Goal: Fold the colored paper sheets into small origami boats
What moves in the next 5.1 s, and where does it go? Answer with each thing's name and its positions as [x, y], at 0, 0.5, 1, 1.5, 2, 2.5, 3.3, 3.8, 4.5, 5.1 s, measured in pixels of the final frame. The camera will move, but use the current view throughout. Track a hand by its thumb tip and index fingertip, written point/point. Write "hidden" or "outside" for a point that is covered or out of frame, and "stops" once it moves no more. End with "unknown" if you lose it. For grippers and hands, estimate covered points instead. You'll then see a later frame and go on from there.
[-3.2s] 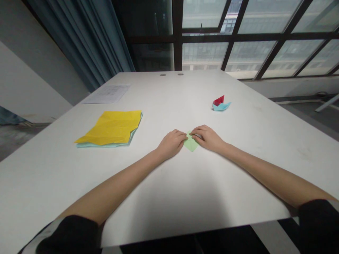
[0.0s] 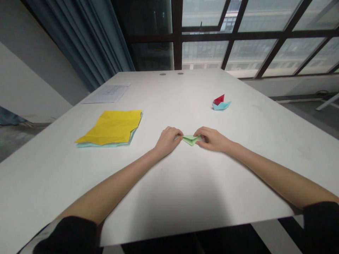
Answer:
light green origami paper: [191, 140] [191, 140] [191, 140] [190, 139] [194, 132] [188, 134] [191, 135] stops
left hand: [181, 137]/[183, 137] [187, 143]/[189, 143] [190, 143]/[184, 142] [189, 142]/[182, 137] [187, 134]/[184, 134] [192, 135]/[185, 136] [184, 135]/[186, 131] [185, 138]/[188, 135] [187, 140]/[188, 141] [186, 137]/[187, 133]
right hand: [199, 142]/[195, 139] [196, 142]/[194, 142] [194, 141]/[193, 138] [194, 141]/[192, 135] [194, 136]/[197, 135] [190, 141]/[191, 138] [198, 134]/[192, 129] [194, 136]/[191, 135] [192, 140]/[191, 138] [193, 139]/[191, 132]

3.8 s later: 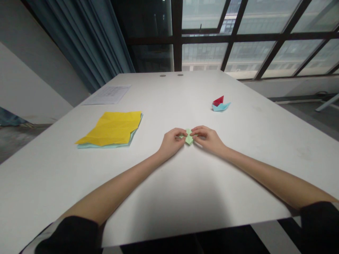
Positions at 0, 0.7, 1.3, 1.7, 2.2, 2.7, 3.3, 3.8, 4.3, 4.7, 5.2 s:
light green origami paper: [189, 138] [189, 138] [189, 138] [190, 139] [190, 140] [191, 140] [196, 135] [191, 132] [192, 134] [190, 132] [194, 136]
right hand: [193, 137]/[190, 137] [191, 141]/[191, 139] [192, 141]/[190, 133] [192, 136]/[191, 134] [193, 134]/[193, 135] [194, 135]/[193, 136] [198, 132]/[197, 133] [196, 130]/[195, 130] [193, 133]/[193, 134] [195, 132]/[194, 133] [194, 138]/[192, 137]

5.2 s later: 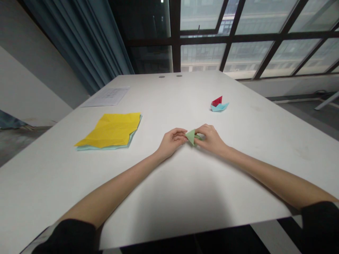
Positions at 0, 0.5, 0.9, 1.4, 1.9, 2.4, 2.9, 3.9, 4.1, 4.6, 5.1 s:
light green origami paper: [193, 137] [192, 138] [194, 137] [213, 118] [217, 112] [222, 111] stops
left hand: [187, 140]/[187, 133] [187, 140]/[187, 134] [180, 139]/[182, 134] [177, 140]/[175, 131] stops
right hand: [193, 138]/[191, 137] [194, 139]/[192, 139] [196, 137]/[196, 138] [218, 117]/[217, 119] [222, 111]/[221, 113] [220, 109]/[218, 109] [192, 143]/[188, 128] [189, 146]/[187, 129] [189, 145]/[186, 129] unknown

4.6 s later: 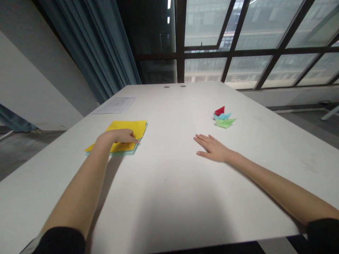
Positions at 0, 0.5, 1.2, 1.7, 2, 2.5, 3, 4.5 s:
yellow paper sheet: [120, 137] [122, 135] [171, 142] [176, 146] [188, 145] [190, 146] [191, 145] [192, 139]
left hand: [139, 143]/[133, 142] [131, 134]/[129, 136] [185, 142]/[182, 145] [171, 154]/[173, 138] [187, 154]/[183, 137] [187, 153]/[183, 137] [180, 153]/[177, 134] [173, 139]/[172, 138]

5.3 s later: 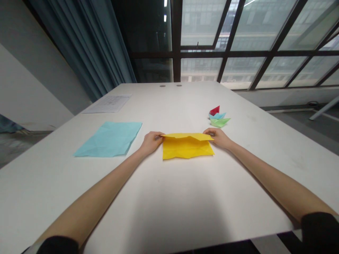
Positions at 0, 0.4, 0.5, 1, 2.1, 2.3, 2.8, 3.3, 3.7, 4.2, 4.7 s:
left hand: [163, 139]/[167, 137] [162, 141]/[167, 140] [162, 140]/[167, 141] [180, 146]/[178, 147] [176, 150]/[172, 138] [174, 151]/[170, 139] [174, 151]/[170, 139] [175, 151]/[171, 139] [174, 150]/[171, 139] [163, 137]/[161, 130] [175, 151]/[175, 146]
right hand: [204, 138]/[202, 137] [206, 138]/[202, 138] [207, 138]/[202, 138] [195, 142]/[189, 141] [194, 152]/[192, 136] [198, 160]/[193, 136] [199, 155]/[194, 146] [200, 156]/[195, 148] [199, 149]/[197, 151] [199, 133]/[197, 137] [206, 130]/[203, 129]

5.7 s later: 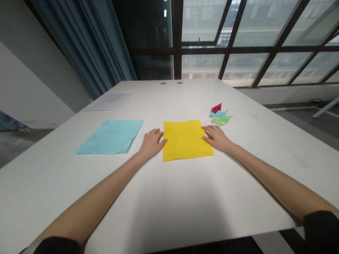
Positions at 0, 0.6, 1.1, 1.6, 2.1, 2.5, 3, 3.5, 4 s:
yellow paper sheet: [185, 140] [186, 139] [184, 138] [188, 147] [187, 147] [186, 146] stops
left hand: [166, 139]/[164, 134] [164, 138]/[166, 134] [161, 135]/[163, 130] [160, 138]/[167, 139] [178, 143]/[181, 140] [182, 149]/[183, 140] [183, 150]/[183, 138] [176, 152]/[172, 139] [175, 150]/[171, 136]
right hand: [203, 137]/[202, 129] [203, 138]/[202, 132] [203, 137]/[200, 134] [209, 137]/[200, 138] [196, 139]/[190, 135] [188, 149]/[184, 138] [188, 150]/[184, 138] [193, 150]/[191, 136] [203, 157]/[194, 134]

